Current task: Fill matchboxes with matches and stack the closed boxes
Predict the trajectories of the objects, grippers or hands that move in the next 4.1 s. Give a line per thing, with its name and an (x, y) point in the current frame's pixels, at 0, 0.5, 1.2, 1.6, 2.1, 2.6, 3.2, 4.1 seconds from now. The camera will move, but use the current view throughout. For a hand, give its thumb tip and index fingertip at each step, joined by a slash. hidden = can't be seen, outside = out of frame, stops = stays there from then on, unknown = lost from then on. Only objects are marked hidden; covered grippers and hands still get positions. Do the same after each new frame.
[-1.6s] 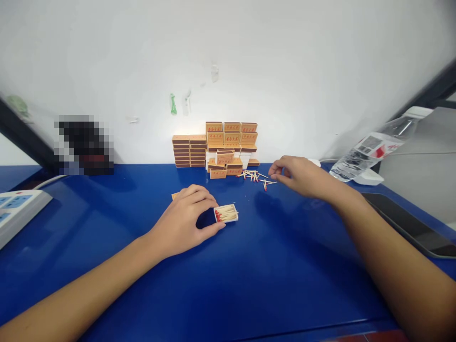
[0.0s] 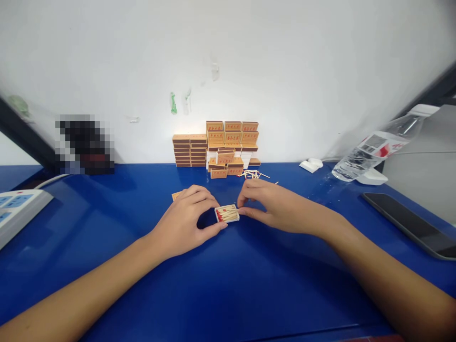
red-tipped wooden match: hidden hidden hidden hidden (266, 186) (260, 184) (229, 216) hidden
right hand: (242, 209)/(240, 211) (239, 208)/(239, 210) (238, 210)/(235, 213) (237, 212)/(231, 215) (274, 179)/(274, 181) (259, 184)/(265, 188) (233, 211)/(232, 212) (232, 217)/(233, 220)

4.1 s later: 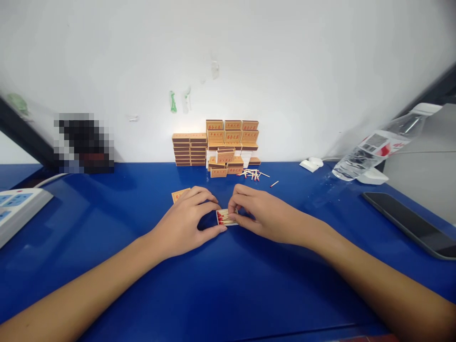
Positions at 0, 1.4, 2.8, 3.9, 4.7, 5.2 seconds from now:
red-tipped wooden match: (274, 183) (264, 182) (227, 217) hidden hidden hidden
small bunch of matches: hidden hidden hidden (255, 178) (250, 192) (254, 189)
right hand: (231, 216)/(232, 219) (264, 182)/(267, 185) (232, 212)/(229, 215) (258, 178)/(254, 180) (254, 189)/(254, 191) (254, 194)/(256, 196)

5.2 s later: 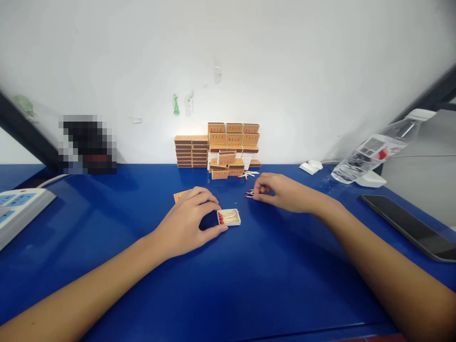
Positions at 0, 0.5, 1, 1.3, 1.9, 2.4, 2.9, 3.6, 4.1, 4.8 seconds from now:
red-tipped wooden match: (252, 197) (245, 193) (229, 217) hidden hidden hidden hidden hidden hidden hidden
small bunch of matches: (251, 193) (251, 193) (251, 193) (251, 193) (251, 193) (254, 191) (254, 191) (229, 216) hidden hidden
right hand: (255, 195)/(257, 198) (249, 193)/(253, 198) (235, 215)/(237, 219) (239, 209)/(240, 214) (272, 181)/(275, 184) (255, 187)/(256, 190) (256, 189)/(259, 193) (233, 213)/(237, 219) (241, 209)/(240, 213) (230, 212)/(234, 215)

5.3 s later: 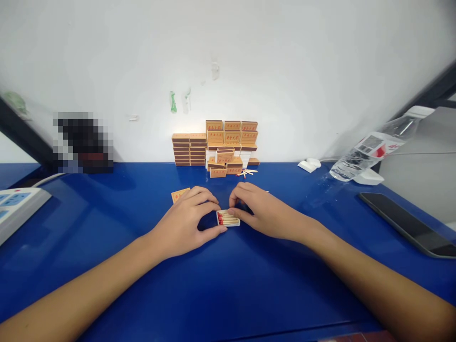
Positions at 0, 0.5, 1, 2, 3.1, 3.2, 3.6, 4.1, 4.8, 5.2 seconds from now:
pair of red-tipped matches: (264, 191) (264, 191) (263, 192) (261, 192) (263, 179) (262, 181) (259, 188) (250, 185) (257, 189) (227, 209)
right hand: (229, 210)/(234, 211) (225, 213)/(230, 212) (226, 211)/(231, 210) (265, 191)/(268, 196) (267, 180)/(268, 183) unknown

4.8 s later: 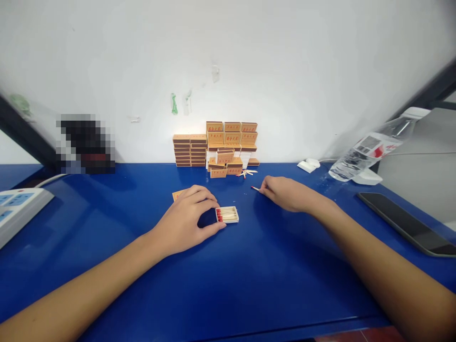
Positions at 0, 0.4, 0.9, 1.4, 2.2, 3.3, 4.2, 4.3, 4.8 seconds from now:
matchbox tray with red-tipped matches: (227, 215) (227, 214) (228, 215) (227, 216) (227, 216) (223, 213) (226, 201) (227, 200) (229, 189)
orange matchbox sleeve: (178, 195) (178, 195) (178, 195) (178, 195) (178, 195) (186, 200) (204, 199) (206, 199) (212, 193)
pair of red-tipped matches: (256, 189) (228, 208) (228, 214) hidden hidden hidden hidden hidden hidden
left hand: (226, 224)/(223, 212) (225, 224)/(223, 213) (225, 224)/(223, 213) (226, 226)/(222, 214) (226, 226)/(222, 214) (194, 207)/(189, 199) (210, 209)/(210, 193) (211, 209)/(212, 193) (211, 207)/(213, 187)
right hand: (263, 188)/(265, 194) (237, 207)/(241, 214) (238, 216)/(243, 223) (233, 215)/(237, 221) (255, 173)/(254, 173) (232, 223)/(230, 211) (234, 206)/(226, 198) (234, 206)/(227, 197) (235, 194)/(232, 190)

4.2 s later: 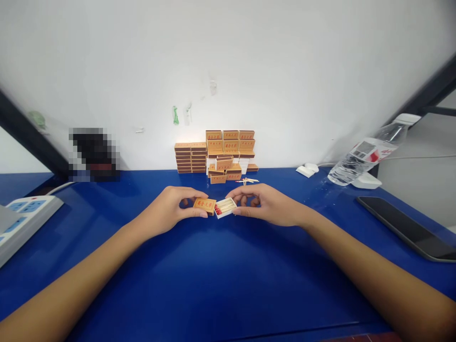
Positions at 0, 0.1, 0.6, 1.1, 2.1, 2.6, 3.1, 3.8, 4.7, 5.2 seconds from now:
matchbox tray with red-tipped matches: (225, 207) (226, 206) (228, 195) hidden hidden hidden hidden hidden hidden hidden
orange matchbox sleeve: (204, 205) (206, 205) (212, 199) (213, 194) (196, 174) stops
orange matchbox sleeve: (252, 167) (252, 167) (252, 167) (252, 167) (252, 167) (252, 167) (254, 165) (217, 215) (190, 199) hidden
empty white matchbox tray: (306, 171) (306, 171) (306, 171) (306, 171) (306, 171) (306, 171) (306, 171) (306, 171) (246, 198) (219, 219)
left hand: (210, 215)/(210, 199) (211, 215)/(212, 200) (211, 213)/(213, 193) (216, 208)/(213, 187) (195, 177)/(196, 174) (194, 179)/(193, 177) (189, 192)/(188, 196) (216, 224)/(212, 213) (197, 209)/(196, 195) (215, 228)/(212, 219)
right hand: (233, 212)/(226, 204) (233, 211)/(226, 203) (234, 200)/(231, 197) (220, 213)/(212, 188) (242, 195)/(238, 194) (260, 174)/(259, 177) (252, 162)/(264, 166) (262, 184)/(266, 188) (250, 202)/(245, 203) (254, 181)/(254, 179)

